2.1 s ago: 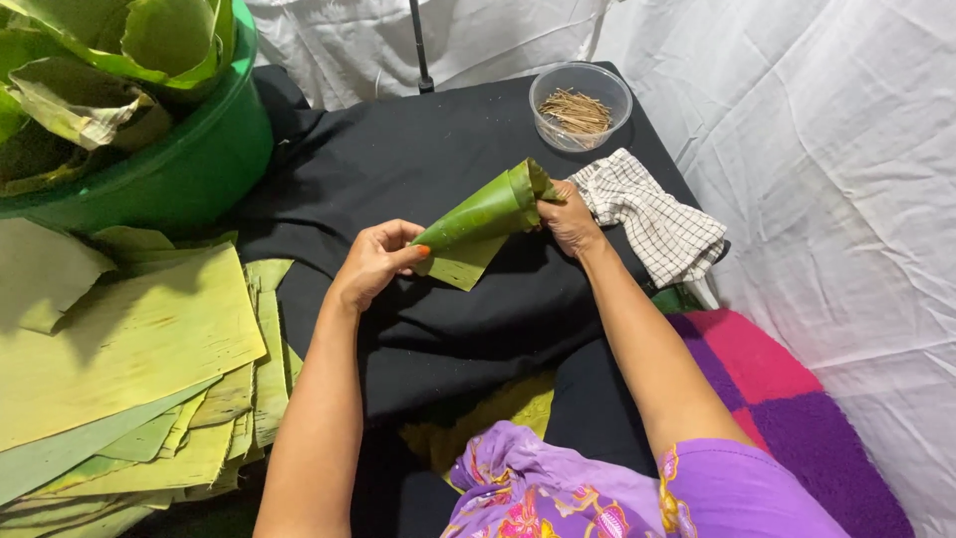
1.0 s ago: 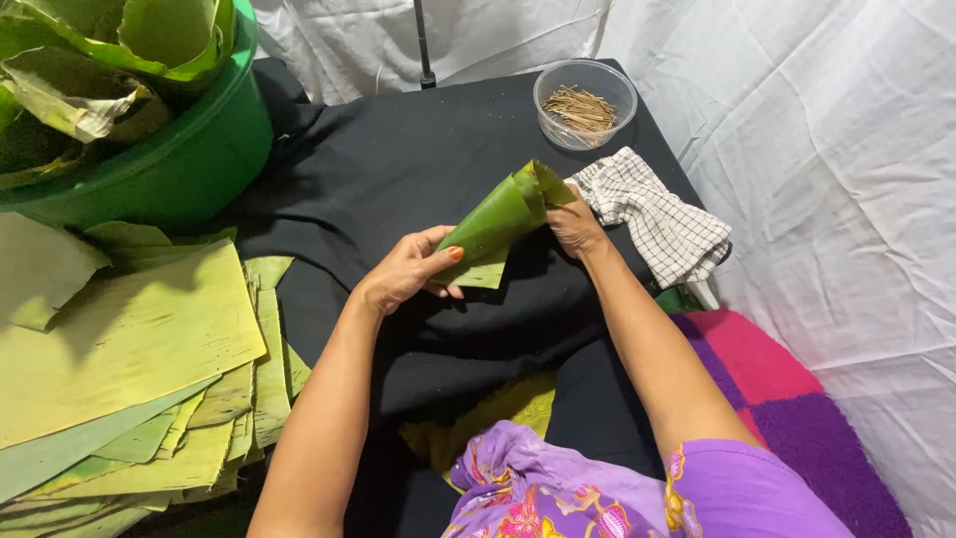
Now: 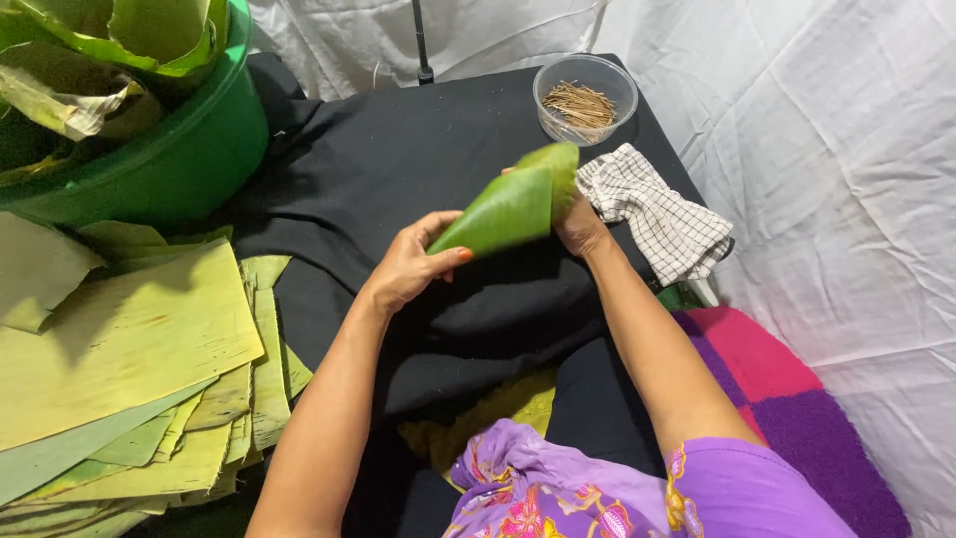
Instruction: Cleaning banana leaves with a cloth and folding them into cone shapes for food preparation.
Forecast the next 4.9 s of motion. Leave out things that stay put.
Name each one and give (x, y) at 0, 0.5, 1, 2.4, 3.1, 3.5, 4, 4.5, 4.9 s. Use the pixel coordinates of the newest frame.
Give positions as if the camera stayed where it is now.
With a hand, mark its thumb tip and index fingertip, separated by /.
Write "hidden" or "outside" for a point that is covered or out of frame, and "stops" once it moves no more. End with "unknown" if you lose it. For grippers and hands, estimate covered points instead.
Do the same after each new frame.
banana leaf cone: (509, 209) (449, 147) (445, 130) (418, 202) (403, 203) (409, 203) (404, 203) (417, 163) (430, 157)
left hand: (474, 256)/(470, 214) (421, 212)/(410, 164) (445, 216)/(438, 173) (409, 202)/(403, 185) (434, 223)/(417, 196) (433, 224)/(414, 190) (440, 231)/(423, 213) (437, 207)/(325, 138) (438, 206)/(426, 185)
right hand: (533, 194)/(514, 185) (550, 149)/(516, 151) (456, 173)/(457, 147) (446, 235)/(439, 206) (451, 253)/(436, 186) (444, 247)/(437, 215) (438, 248)/(437, 219) (461, 211)/(458, 186) (442, 218)/(445, 206)

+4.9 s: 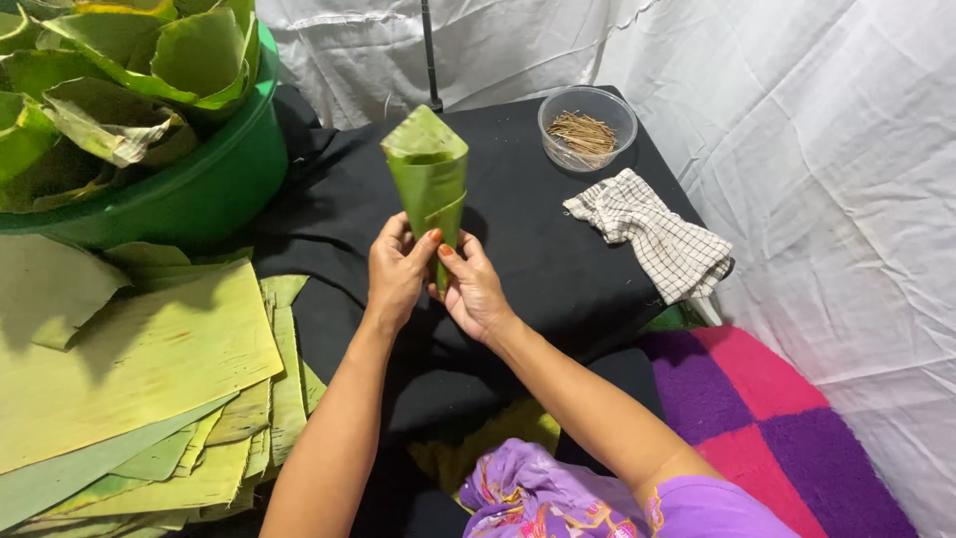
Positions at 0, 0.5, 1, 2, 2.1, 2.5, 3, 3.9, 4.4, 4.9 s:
banana leaf cone: (430, 187) (423, 170) (489, 113) (503, 117) (501, 117) (504, 115) (492, 106) (506, 113) (492, 109) (493, 115)
left hand: (438, 232)/(426, 212) (444, 214)/(426, 201) (504, 155)/(488, 143) (519, 150)/(506, 135) (518, 149)/(505, 135) (511, 149)/(502, 137) (491, 145)/(481, 137) (500, 146)/(506, 166) (484, 143)/(494, 157) (492, 150)/(500, 154)
right hand: (441, 244)/(444, 232) (467, 251)/(468, 231) (513, 198)/(518, 181) (571, 151)/(560, 152) (571, 152)/(561, 153) (564, 125)/(566, 126) (509, 152)/(508, 146) (507, 158)/(508, 154) (497, 155)/(500, 152) (497, 155)/(500, 154)

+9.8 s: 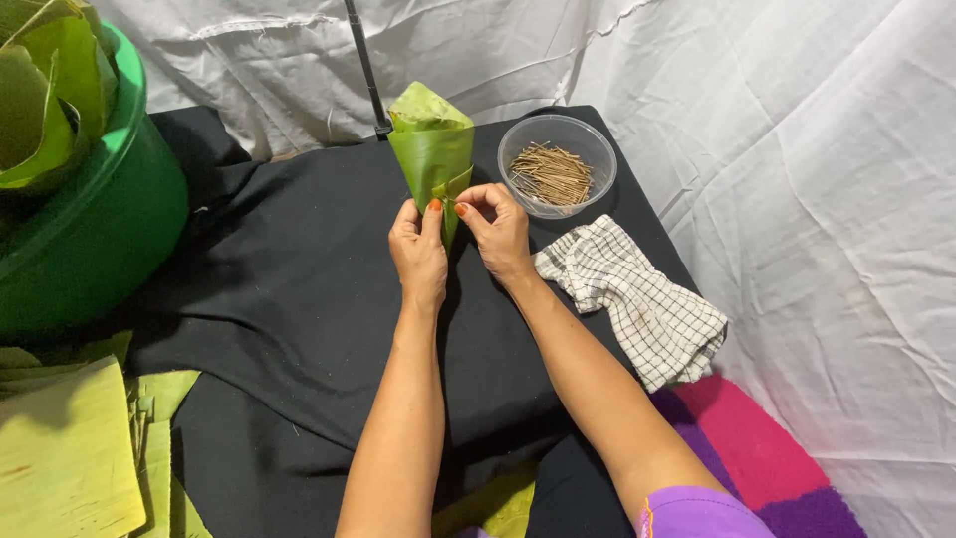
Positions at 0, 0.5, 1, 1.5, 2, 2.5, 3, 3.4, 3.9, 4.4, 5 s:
banana leaf cone: (435, 160) (443, 166) (439, 168) (445, 166) (444, 164) (442, 162) (440, 151) (456, 161) (484, 170) (480, 168) (470, 200)
left hand: (436, 201)/(447, 207) (440, 202)/(448, 205) (429, 202)/(440, 198) (434, 204)/(438, 203) (440, 200)/(438, 197) (445, 200)/(441, 202) (456, 205)/(404, 169) (435, 206)/(431, 168) (479, 222)/(461, 177) (487, 232)/(443, 170) (434, 225)/(419, 169)
right hand: (455, 205)/(458, 202) (477, 190)/(486, 172) (468, 201)/(475, 164) (469, 193)/(477, 158) (469, 188)/(479, 153) (469, 193)/(469, 161) (467, 191)/(467, 156) (482, 181)/(473, 147) (483, 198)/(495, 157) (491, 190)/(495, 153) (511, 196)/(509, 164)

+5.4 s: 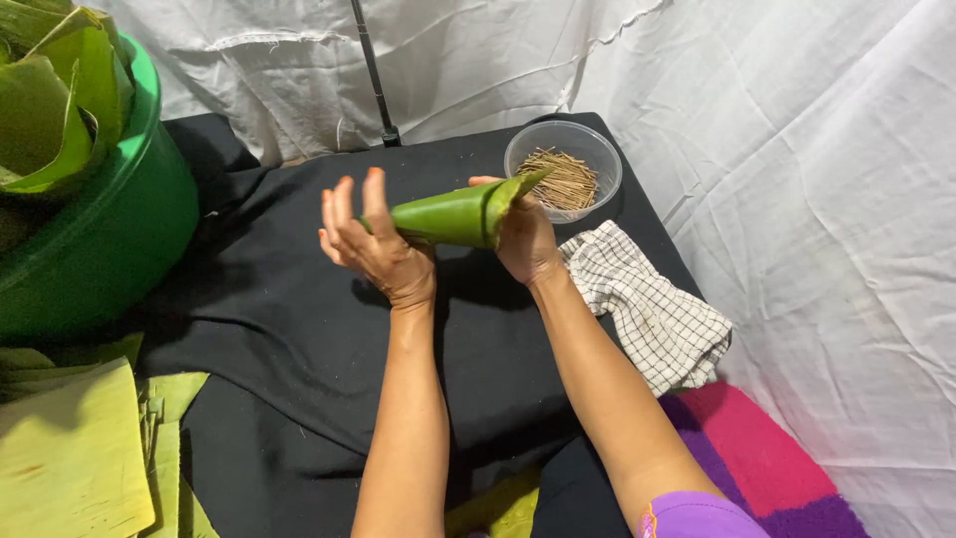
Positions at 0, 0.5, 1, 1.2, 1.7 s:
banana leaf cone: (460, 215) (473, 225) (454, 239) (444, 243) (439, 241)
left hand: (394, 192)/(382, 168) (368, 206)/(360, 194) (355, 210)/(359, 198) (356, 215)/(361, 197) (357, 207)/(362, 196)
right hand: (500, 195)/(475, 180) (507, 189)/(489, 164) (463, 223)/(460, 202) (468, 224)/(466, 168) (479, 234)/(456, 207)

